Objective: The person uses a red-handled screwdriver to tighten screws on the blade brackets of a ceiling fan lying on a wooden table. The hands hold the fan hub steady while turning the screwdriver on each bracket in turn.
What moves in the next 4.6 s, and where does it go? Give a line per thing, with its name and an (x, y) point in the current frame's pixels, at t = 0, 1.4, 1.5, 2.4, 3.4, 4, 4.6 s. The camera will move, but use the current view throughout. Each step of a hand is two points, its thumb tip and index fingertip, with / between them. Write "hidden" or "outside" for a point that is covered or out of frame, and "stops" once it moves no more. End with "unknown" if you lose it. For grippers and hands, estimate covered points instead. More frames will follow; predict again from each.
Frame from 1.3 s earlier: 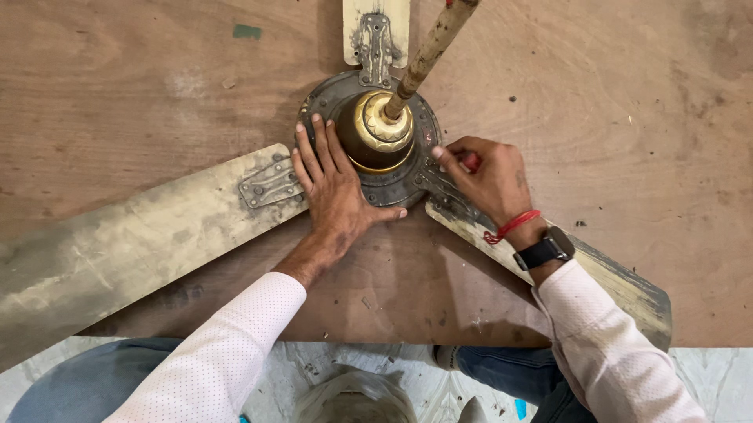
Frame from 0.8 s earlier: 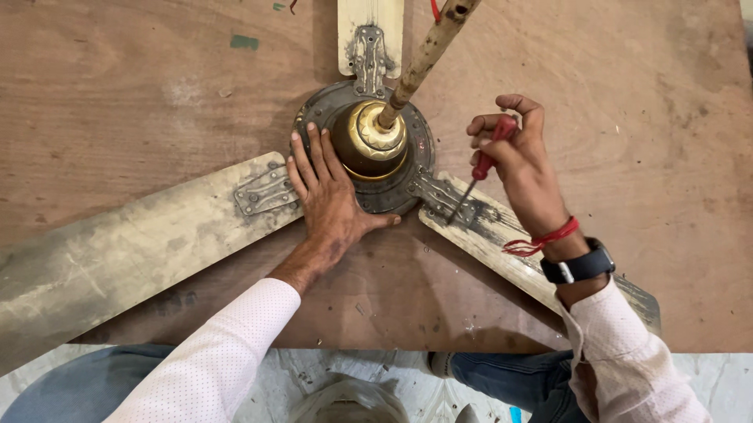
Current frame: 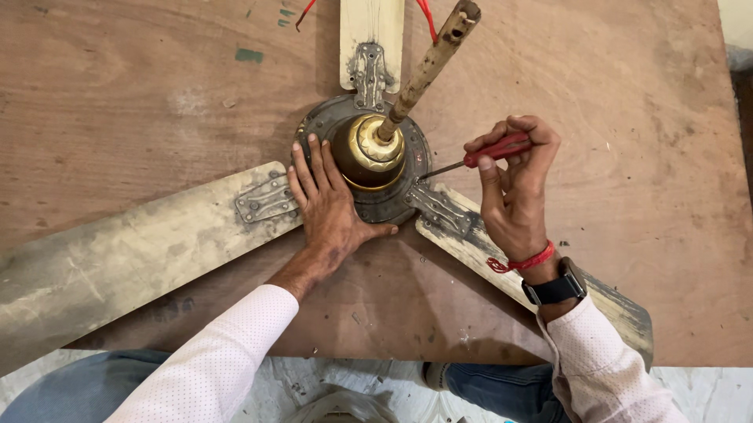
red-handled screwdriver: (473, 160) (460, 161) stops
right hand: (480, 160)/(509, 122) (460, 164)/(494, 119) (459, 162)/(495, 134) (467, 158)/(492, 134) (467, 161)/(496, 133) (464, 161)/(483, 136) (475, 155)/(493, 138)

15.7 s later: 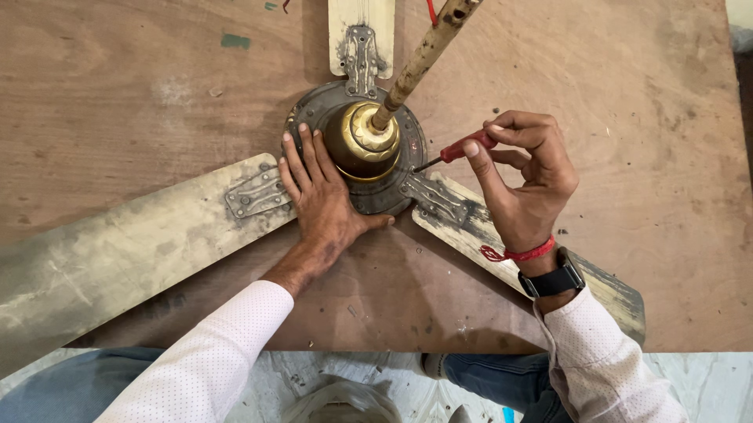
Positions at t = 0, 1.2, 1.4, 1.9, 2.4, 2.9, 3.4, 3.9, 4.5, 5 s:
red-handled screwdriver: (455, 150) (454, 148) (455, 150) (454, 149) (455, 148) (455, 152) (462, 153) (474, 157) (479, 164) (477, 162)
small dark screw: (415, 170) (415, 170) (415, 170) (415, 170) (415, 170) (421, 175) (428, 186) (454, 191) (466, 196) (458, 193)
left hand: (391, 224)/(312, 135) (391, 223)/(312, 134) (391, 223)/(312, 134) (391, 221)/(311, 133) (390, 222)/(311, 133) (386, 221)/(309, 131) (384, 218)/(306, 128) (379, 217)/(299, 125) (379, 215)/(302, 119) (388, 209)/(308, 142)
right hand: (470, 143)/(493, 133) (478, 139)/(495, 128) (474, 139)/(496, 130) (475, 138)/(494, 131) (475, 138)/(490, 129) (472, 140)/(486, 127) (484, 133)/(495, 120) (489, 132)/(499, 112) (493, 139)/(501, 117) (487, 141)/(499, 126)

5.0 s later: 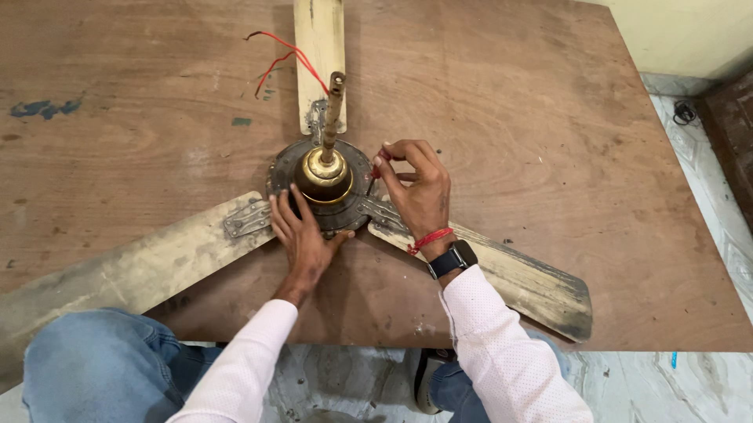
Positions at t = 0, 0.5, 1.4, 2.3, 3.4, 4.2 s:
red-handled screwdriver: (375, 173) (372, 170) (359, 167) (359, 164) (360, 166) (364, 171)
small dark screw: (367, 195) (363, 192) (342, 187) (338, 184) (339, 187) (344, 191)
left hand: (357, 234)/(290, 188) (356, 253)/(313, 210) (336, 278)/(338, 261) (340, 271)/(342, 256) stops

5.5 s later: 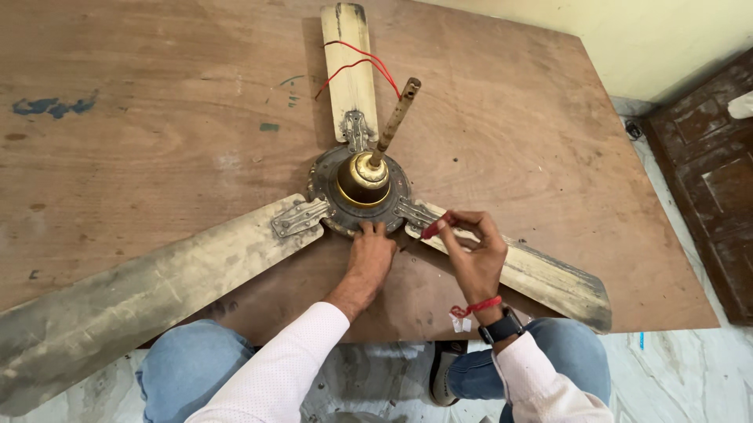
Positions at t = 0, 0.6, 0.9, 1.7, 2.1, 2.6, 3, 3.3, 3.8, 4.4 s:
red-handled screwdriver: (428, 233) (427, 249) (425, 250) (427, 245) (425, 242) (429, 181) (426, 171) stops
small dark screw: (402, 249) (399, 264) (398, 265) (400, 263) (398, 260) (399, 204) (402, 191) (398, 189) stops
left hand: (384, 254)/(387, 248) (378, 260)/(383, 247) (378, 259)/(383, 240) (387, 273)/(380, 233) (379, 270)/(380, 243) (379, 266)/(383, 243) (378, 273)/(385, 234) (380, 277)/(385, 231) stops
right hand: (442, 223)/(452, 214) (430, 246)/(443, 236) (425, 248)/(441, 236) (426, 248)/(444, 230) (427, 244)/(444, 213) (439, 173)/(450, 147) (432, 167)/(437, 141) (428, 166)/(433, 141) stops

